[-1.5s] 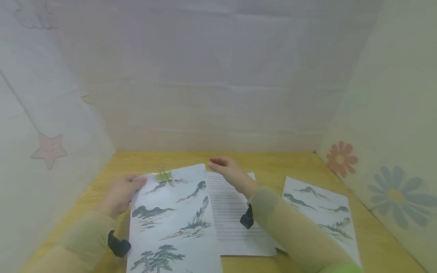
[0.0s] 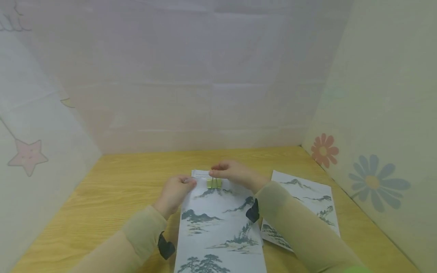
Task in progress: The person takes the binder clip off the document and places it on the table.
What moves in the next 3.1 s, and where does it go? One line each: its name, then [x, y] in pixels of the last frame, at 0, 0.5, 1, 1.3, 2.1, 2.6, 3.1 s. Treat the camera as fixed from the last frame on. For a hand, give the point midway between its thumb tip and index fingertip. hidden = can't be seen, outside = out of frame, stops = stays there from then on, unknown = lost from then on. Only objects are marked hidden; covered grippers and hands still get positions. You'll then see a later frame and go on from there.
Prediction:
yellow-green binder clip: [214, 184] [214, 184] [214, 185] [215, 184] [215, 181] [218, 176] [218, 174]
paper stack with landscape painting cover: [221, 233] [221, 234] [220, 234] [220, 234] [220, 235] [217, 234] [210, 231]
left hand: [200, 182] [201, 183] [201, 182] [201, 181] [200, 182] [197, 182] [188, 182]
right hand: [213, 172] [213, 174] [212, 175] [213, 176] [214, 172] [218, 165] [219, 164]

